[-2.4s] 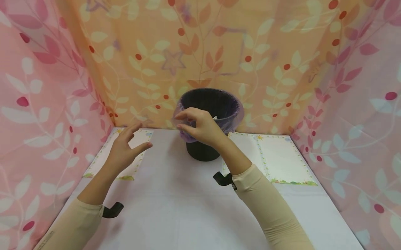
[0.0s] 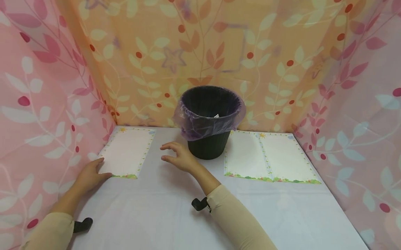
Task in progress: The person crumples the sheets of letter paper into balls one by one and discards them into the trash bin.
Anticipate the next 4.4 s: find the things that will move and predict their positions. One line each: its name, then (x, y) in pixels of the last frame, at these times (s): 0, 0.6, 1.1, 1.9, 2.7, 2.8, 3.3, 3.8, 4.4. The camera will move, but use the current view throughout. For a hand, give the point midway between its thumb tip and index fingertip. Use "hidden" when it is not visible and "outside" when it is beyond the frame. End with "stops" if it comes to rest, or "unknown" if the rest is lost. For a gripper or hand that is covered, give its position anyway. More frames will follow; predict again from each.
white letter paper with decorated border: (127, 152) (139, 156) (143, 157) (148, 171) (148, 173) (148, 173) (148, 171) (149, 168) (141, 167)
left hand: (105, 167) (117, 174) (116, 174) (125, 189) (124, 188) (124, 188) (124, 188) (123, 187) (117, 172)
right hand: (159, 154) (163, 153) (165, 153) (167, 152) (168, 154) (168, 154) (167, 152) (168, 150) (161, 149)

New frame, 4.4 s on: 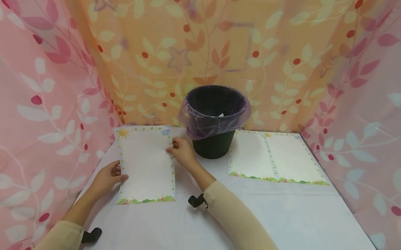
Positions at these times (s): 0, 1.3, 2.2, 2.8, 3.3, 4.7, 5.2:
white letter paper with decorated border: (146, 165) (171, 143) (204, 144) (215, 145) (210, 169) (209, 166) (202, 169)
left hand: (123, 170) (139, 157) (170, 156) (185, 157) (190, 158) (210, 173) (205, 172)
right hand: (166, 148) (198, 135) (236, 141) (241, 144) (215, 170) (216, 171) (211, 169)

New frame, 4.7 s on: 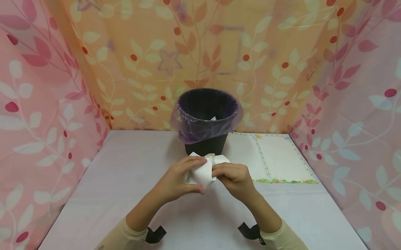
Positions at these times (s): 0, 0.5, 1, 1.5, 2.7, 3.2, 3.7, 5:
white letter paper with decorated border: (204, 171) (197, 175) (193, 163) (193, 169) (202, 175) (201, 178) (210, 172) (202, 182)
left hand: (205, 178) (200, 178) (187, 167) (195, 169) (202, 176) (199, 178) (199, 176) (200, 173)
right hand: (212, 176) (207, 174) (211, 166) (201, 171) (208, 167) (205, 176) (219, 167) (203, 176)

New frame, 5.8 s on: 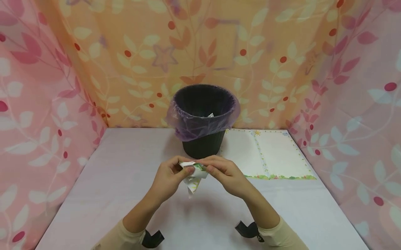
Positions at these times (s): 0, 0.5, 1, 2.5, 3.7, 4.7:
white letter paper with decorated border: (195, 174) (190, 176) (195, 168) (195, 171) (197, 171) (200, 163)
right hand: (200, 168) (194, 177) (204, 174) (198, 175) (198, 176) (199, 164)

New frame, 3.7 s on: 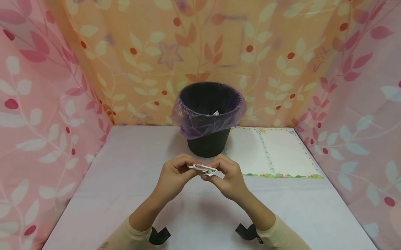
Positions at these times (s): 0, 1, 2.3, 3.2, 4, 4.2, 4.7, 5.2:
white letter paper with decorated border: (203, 169) (205, 161) (208, 173) (201, 161) (209, 163) (211, 161) (215, 156) (216, 150)
left hand: (201, 169) (205, 167) (209, 171) (200, 164) (205, 164) (205, 162) (187, 133) (184, 108)
right hand: (204, 175) (205, 163) (206, 175) (205, 163) (208, 167) (211, 164) (216, 159) (219, 155)

